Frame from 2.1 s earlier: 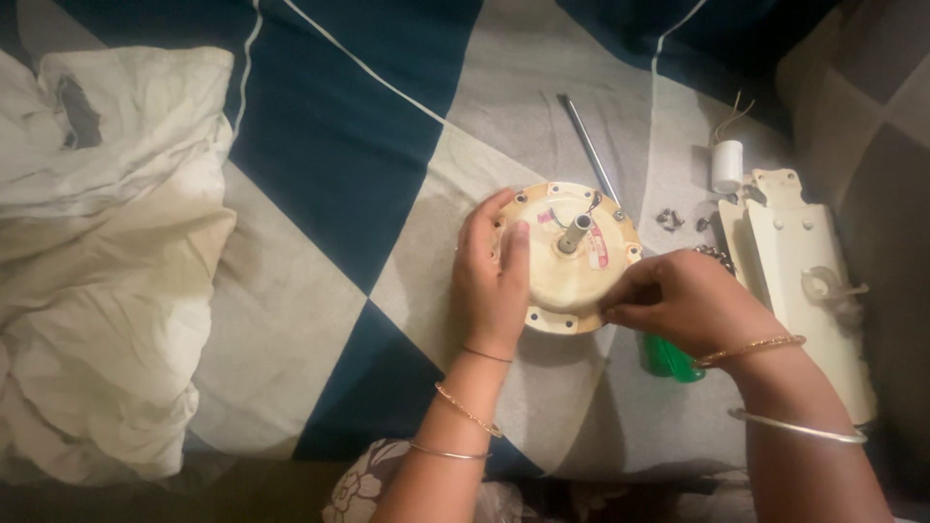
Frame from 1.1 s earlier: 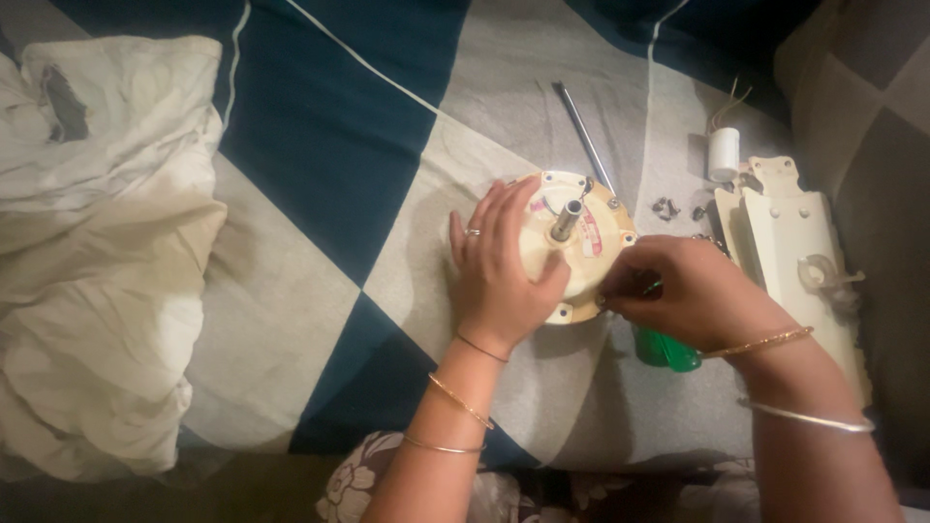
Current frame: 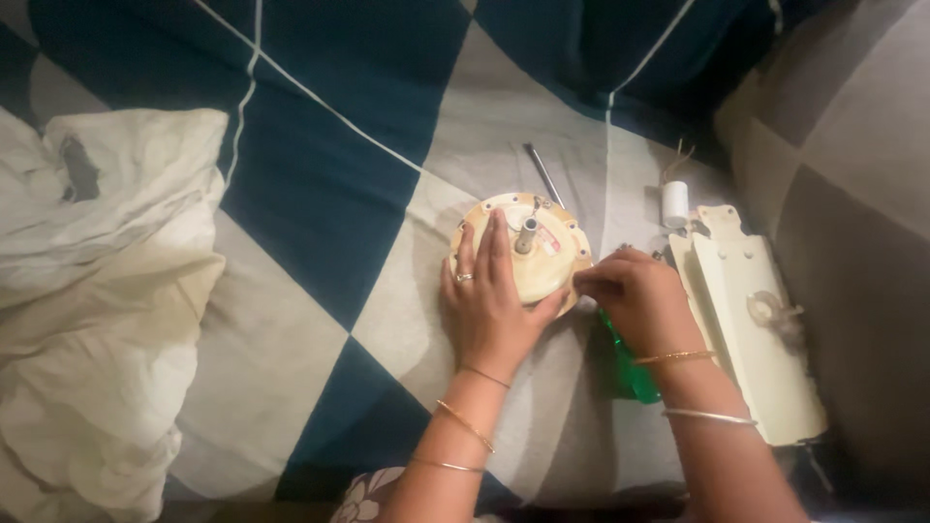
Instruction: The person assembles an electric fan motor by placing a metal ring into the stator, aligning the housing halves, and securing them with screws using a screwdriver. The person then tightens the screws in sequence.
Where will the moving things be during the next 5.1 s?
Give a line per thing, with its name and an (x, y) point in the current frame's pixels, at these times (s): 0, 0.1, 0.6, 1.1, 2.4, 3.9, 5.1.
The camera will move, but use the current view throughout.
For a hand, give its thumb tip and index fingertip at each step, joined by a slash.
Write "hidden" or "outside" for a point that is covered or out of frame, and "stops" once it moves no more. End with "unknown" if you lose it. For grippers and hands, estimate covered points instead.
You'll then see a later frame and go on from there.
long green-handled screwdriver: (561, 208) (561, 208) (561, 208) (561, 208) (561, 208) (709, 247) outside
left hand: (562, 288)/(498, 213) (560, 285)/(496, 211) (566, 288)/(498, 211) (570, 287)/(496, 204) (560, 284)/(501, 210) (570, 293)/(580, 257) (576, 295)/(590, 260)
right hand: (586, 287)/(583, 274) (580, 286)/(582, 273) (579, 278)/(579, 268) (577, 273)/(586, 264) (576, 266)/(584, 258) (692, 248)/(687, 245) (896, 90)/(851, 75)

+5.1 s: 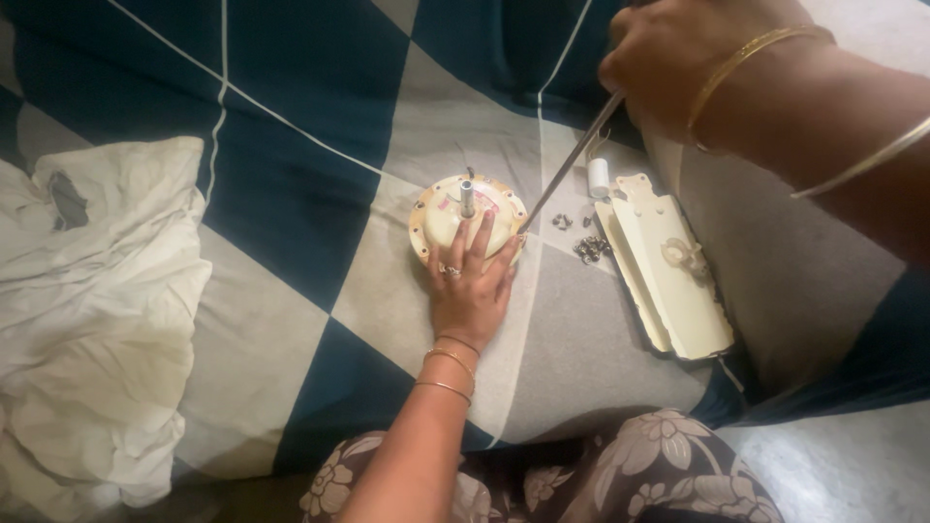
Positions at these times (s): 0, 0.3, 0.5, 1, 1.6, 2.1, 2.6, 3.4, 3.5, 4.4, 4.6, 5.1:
long green-handled screwdriver: (618, 97) (609, 95) (604, 96) (580, 101) (577, 87) (597, 97) (559, 98) (586, 122) (576, 144) (595, 113) (606, 109) (604, 97)
left hand: (512, 273)/(519, 242) (510, 272)/(518, 243) (509, 272)/(518, 242) (512, 272)/(521, 244) (513, 275)/(520, 244) (513, 275)/(521, 245) (513, 272)/(507, 234) (513, 270)/(502, 231) (512, 269)/(503, 231) (513, 272)/(502, 232) stops
right hand: (679, 93)/(655, 85) (668, 108)/(650, 94) (663, 114)/(649, 94) (647, 120)/(636, 100) (599, 148)/(604, 129) (583, 154)/(618, 141) (599, 166)/(577, 148) (603, 181)/(577, 157) (599, 205)/(574, 180) (599, 203)/(590, 177) (603, 203)/(593, 179) (600, 188)/(580, 174)

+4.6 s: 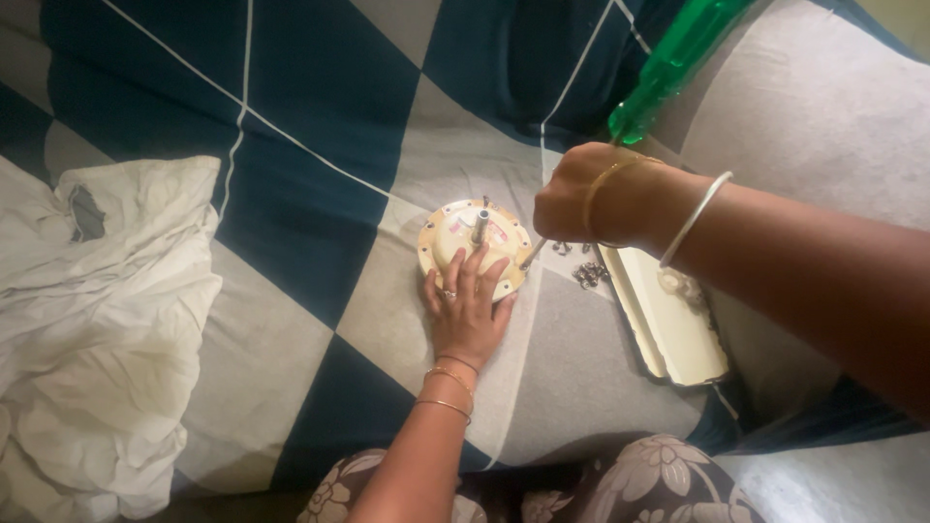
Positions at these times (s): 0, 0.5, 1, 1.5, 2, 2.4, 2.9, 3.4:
long green-handled screwdriver: (607, 154) (605, 143) (641, 167) (657, 199) (624, 168) (632, 176) (633, 166) (681, 189)
left hand: (513, 298)/(504, 261) (514, 301)/(497, 260) (515, 300)/(484, 251) stops
right hand: (603, 239)/(594, 216) (600, 225)/(582, 211) (611, 251)/(595, 230) (579, 253)/(598, 241) (598, 251)/(585, 238) (598, 270)/(584, 247) (586, 262)/(574, 240) (559, 257)/(573, 256)

